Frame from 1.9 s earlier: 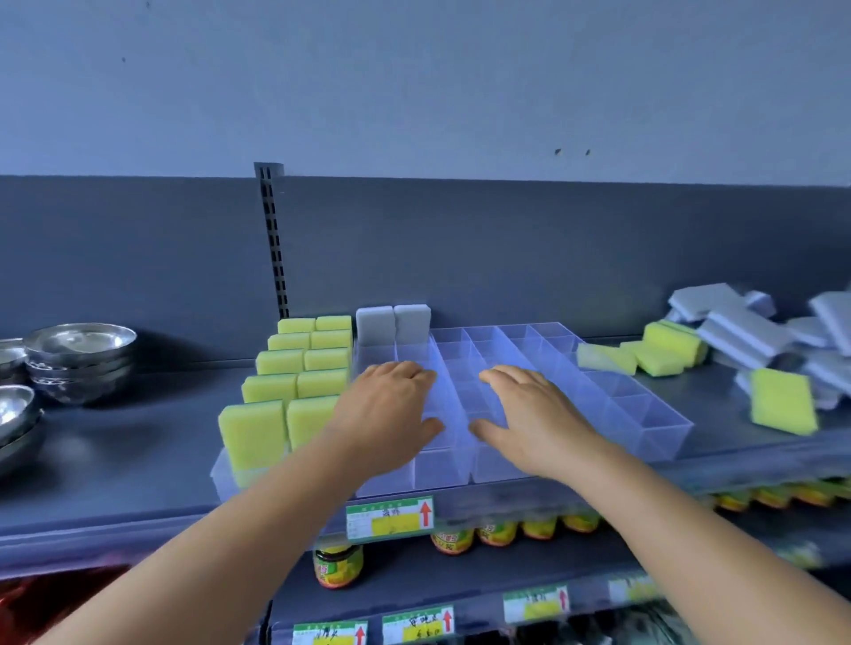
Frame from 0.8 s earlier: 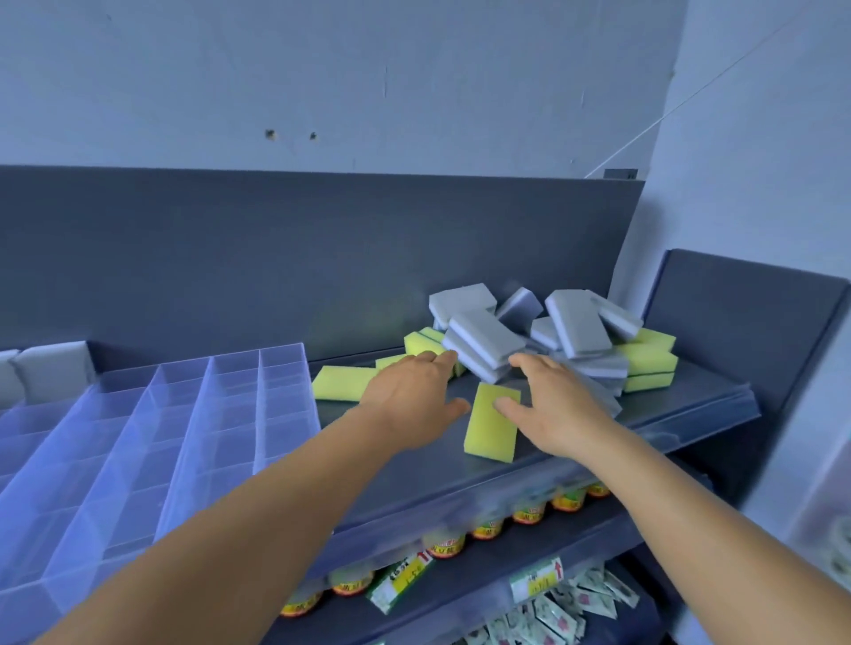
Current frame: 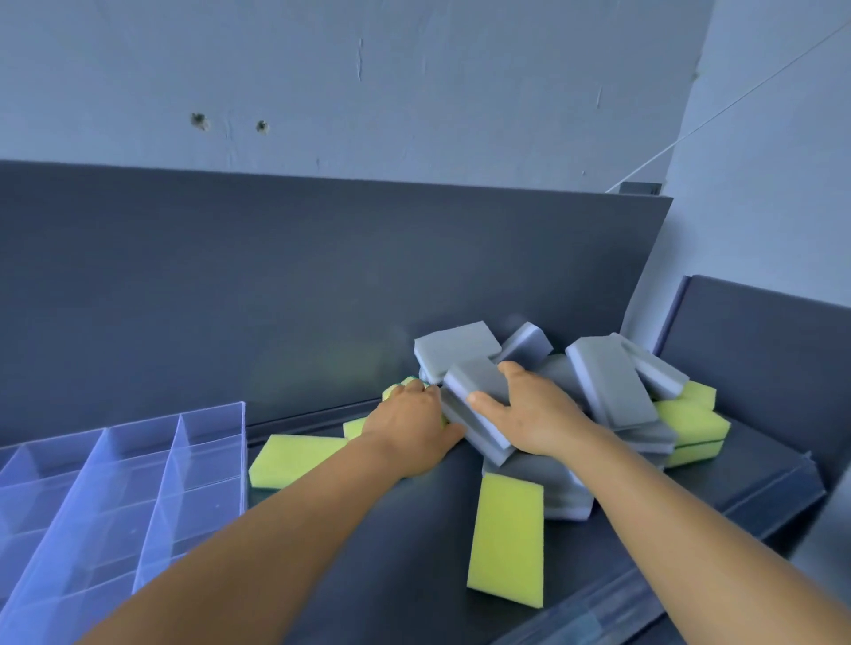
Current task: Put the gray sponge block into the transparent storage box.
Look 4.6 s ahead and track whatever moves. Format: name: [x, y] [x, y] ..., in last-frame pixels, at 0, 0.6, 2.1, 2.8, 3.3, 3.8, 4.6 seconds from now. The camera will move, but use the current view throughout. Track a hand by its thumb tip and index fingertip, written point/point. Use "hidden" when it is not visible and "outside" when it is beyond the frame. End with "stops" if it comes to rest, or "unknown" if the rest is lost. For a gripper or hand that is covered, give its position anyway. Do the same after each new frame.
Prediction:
gray sponge block: [479, 383] [466, 353] outside outside outside outside outside
gray sponge block: [475, 427] [449, 402] outside outside outside outside outside
left hand: [459, 419]/[436, 402] [460, 376]/[425, 328] outside outside outside outside [425, 396]/[411, 350]
right hand: [471, 390]/[501, 364] [451, 372]/[477, 318] outside outside outside outside/[39, 412] [443, 387]/[454, 348]

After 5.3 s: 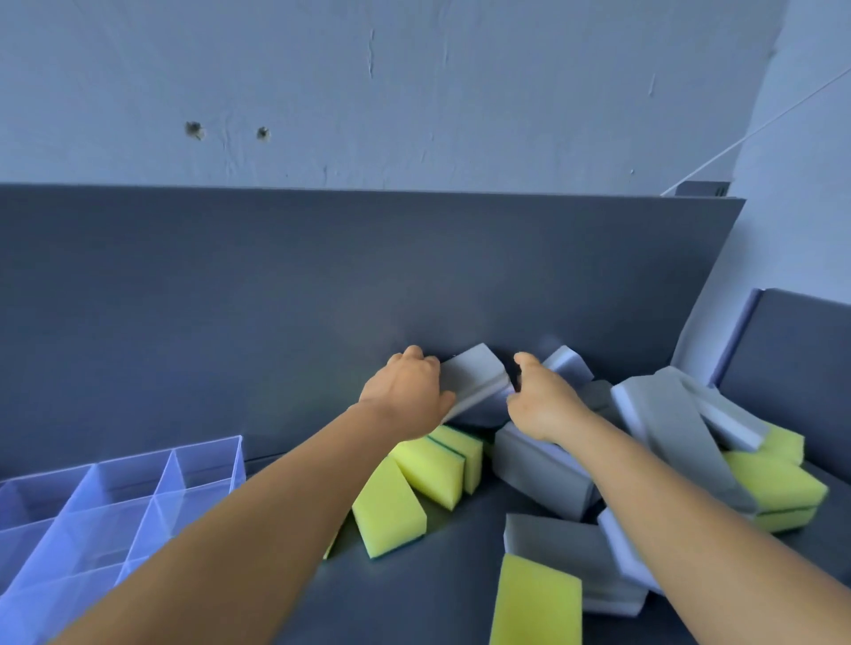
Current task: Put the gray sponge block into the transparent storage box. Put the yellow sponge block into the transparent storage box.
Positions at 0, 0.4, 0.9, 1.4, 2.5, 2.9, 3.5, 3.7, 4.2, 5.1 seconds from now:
gray sponge block: [469, 376] [451, 372] [372, 373] [91, 472] outside outside outside outside outside outside
gray sponge block: [489, 406] [473, 403] [432, 378] [158, 456] outside outside outside outside stops
yellow sponge block: [308, 516] [308, 516] [308, 516] [308, 516] [308, 516] [308, 516] [308, 516] [308, 516] [308, 516] [348, 542]
left hand: [450, 388]/[433, 375] [441, 396]/[433, 351] [391, 390]/[363, 285] [115, 491]/[94, 361] outside outside outside outside outside/[5, 582] [333, 588]/[340, 546]
right hand: [520, 395]/[518, 357] [493, 390]/[497, 392] [433, 358]/[433, 312] [115, 490]/[105, 354] outside outside outside outside outside/[107, 563] [412, 560]/[391, 531]

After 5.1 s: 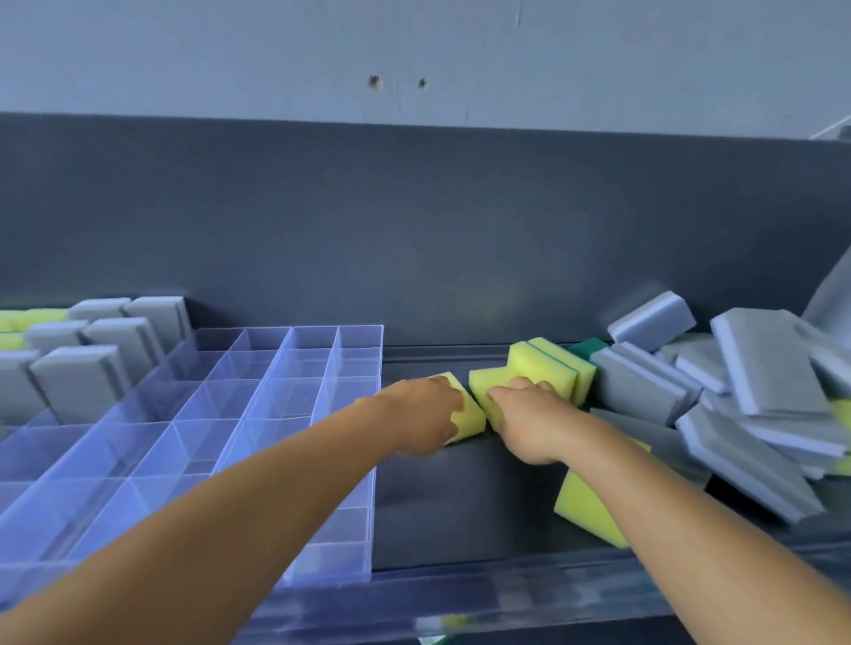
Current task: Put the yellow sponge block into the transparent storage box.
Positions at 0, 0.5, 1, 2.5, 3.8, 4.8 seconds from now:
yellow sponge block: [459, 407] [469, 421] [439, 349] [213, 324] [206, 323] [206, 323]
yellow sponge block: [493, 392] [510, 415] [484, 343] [269, 323] [258, 324] [258, 324]
yellow sponge block: [566, 364] [566, 364] [566, 364] [566, 364] [566, 364] [539, 347]
left hand: [451, 424]/[454, 405] [473, 429]/[447, 411] [438, 371]/[429, 282] [195, 307]/[209, 288] [386, 343]/[391, 312] [512, 377]/[496, 351]
right hand: [509, 421]/[493, 405] [519, 408]/[525, 405] [492, 351]/[495, 285] [258, 305]/[262, 289] [401, 348]/[433, 302] [536, 368]/[536, 317]

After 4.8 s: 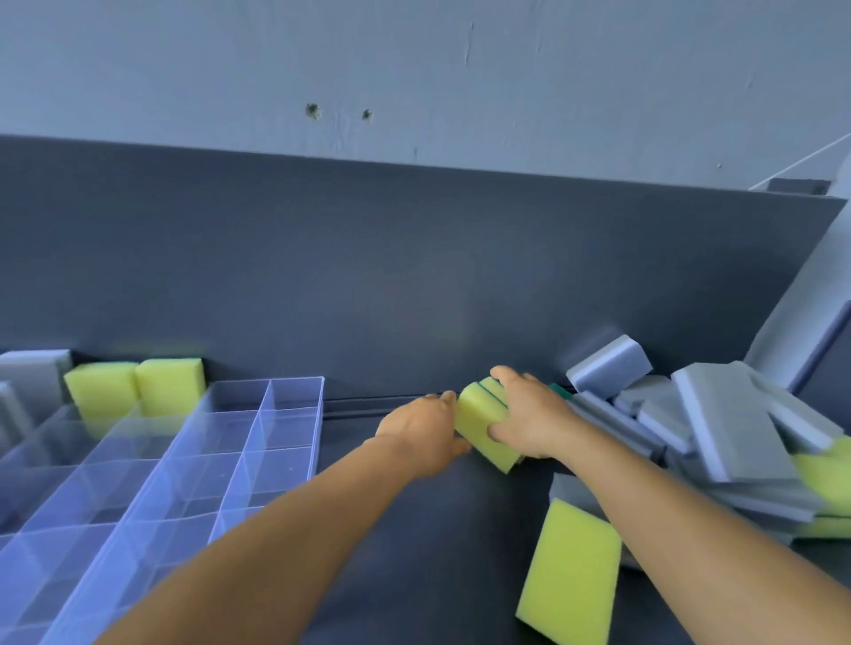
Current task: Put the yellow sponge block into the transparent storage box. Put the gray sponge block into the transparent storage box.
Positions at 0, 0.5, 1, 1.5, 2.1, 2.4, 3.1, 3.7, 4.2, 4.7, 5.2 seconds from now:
yellow sponge block: [485, 427] [404, 396] [182, 400] outside [56, 427] [70, 440] [66, 427] stops
yellow sponge block: [497, 398] [431, 384] [212, 365] [44, 397] [116, 415] [126, 434] [135, 431] [142, 429] stops
gray sponge block: [585, 503] [585, 503] [585, 503] [585, 503] [585, 503] [585, 503] [585, 503] [585, 503] [585, 503] [525, 507] [489, 471]
gray sponge block: [713, 540] [713, 540] [713, 540] [713, 540] [713, 540] [713, 540] [713, 540] [713, 540] [713, 540] [599, 515] [556, 495]
yellow sponge block: [570, 572] [570, 572] [570, 572] [570, 572] [570, 572] [570, 572] [570, 572] hidden hidden [456, 609] [425, 549]
left hand: [468, 437]/[450, 406] [400, 389]/[391, 349] [174, 383]/[181, 347] outside [42, 407]/[68, 378] [60, 417]/[80, 384] [128, 463]/[146, 406] [431, 579]/[419, 487] [668, 625]/[653, 510] [533, 534]/[496, 490] [496, 478]/[451, 424]
right hand: [493, 426]/[492, 367] [389, 381]/[399, 331] [226, 338]/[232, 310] [103, 362]/[106, 335] [142, 382]/[143, 363] [138, 407]/[149, 379] [142, 455]/[197, 389] [435, 557]/[473, 456] [705, 572]/[706, 484] [617, 538]/[620, 481] [549, 498]/[582, 462]

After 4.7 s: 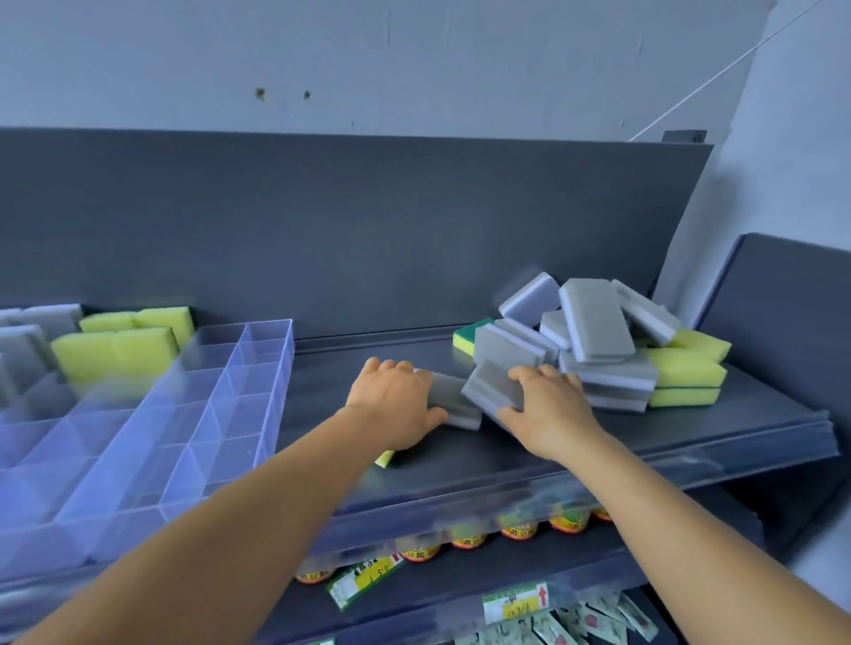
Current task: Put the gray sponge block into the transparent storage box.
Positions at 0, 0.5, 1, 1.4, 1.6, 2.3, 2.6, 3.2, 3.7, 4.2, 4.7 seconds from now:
gray sponge block: [448, 399] [422, 377] [421, 369] [399, 337] [343, 333] outside outside outside outside outside outside
gray sponge block: [493, 391] [463, 381] [467, 376] [459, 347] [408, 346] outside outside outside outside outside outside
yellow sponge block: [386, 456] [367, 429] stops
left hand: [443, 405]/[422, 383] [421, 375]/[391, 343] [423, 366]/[397, 326] [379, 335]/[383, 300] [319, 331]/[328, 294] outside outside outside outside outside [278, 420]/[291, 361]
right hand: [502, 402]/[513, 369] [456, 381]/[488, 360] [452, 381]/[490, 337] [433, 337]/[476, 286] [380, 331]/[417, 288] outside outside outside outside outside/[55, 356] [299, 411]/[340, 348]

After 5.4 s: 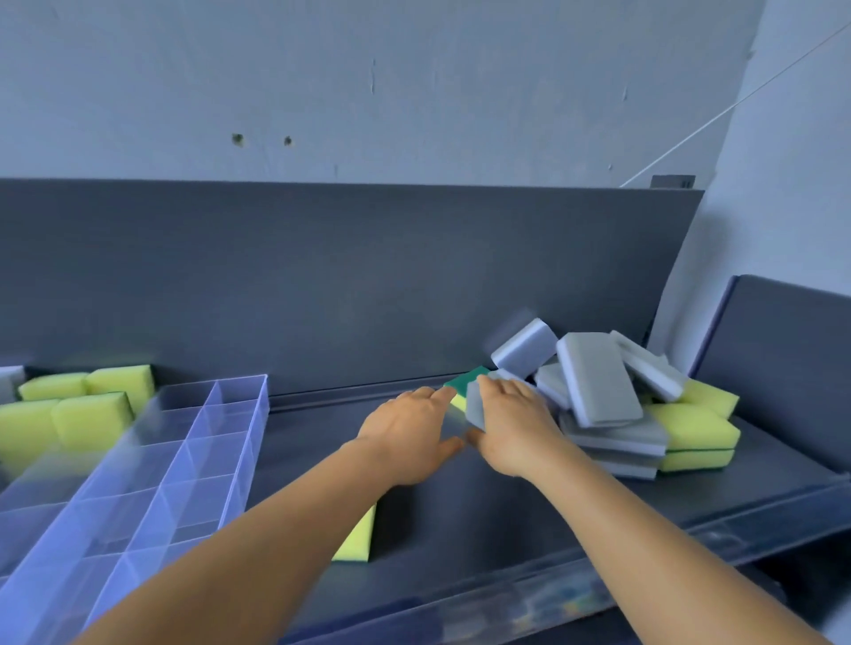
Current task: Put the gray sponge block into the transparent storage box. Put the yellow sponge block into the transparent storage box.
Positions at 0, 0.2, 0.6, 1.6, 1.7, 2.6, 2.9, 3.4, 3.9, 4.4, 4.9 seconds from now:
gray sponge block: [489, 406] [487, 404] [492, 420] [430, 411] [402, 409] outside outside outside outside outside outside
gray sponge block: hidden hidden hidden [381, 423] [349, 417] outside outside outside outside outside outside
left hand: [464, 433]/[455, 378] [457, 423]/[449, 371] [444, 416]/[437, 370] [392, 408]/[386, 372] [354, 395]/[347, 367] outside outside outside outside outside [145, 586]/[180, 473]
right hand: [464, 426]/[482, 372] [466, 421]/[478, 361] [477, 409]/[483, 367] [416, 375]/[421, 357] [390, 373]/[399, 354] outside outside outside outside outside [165, 570]/[240, 462]

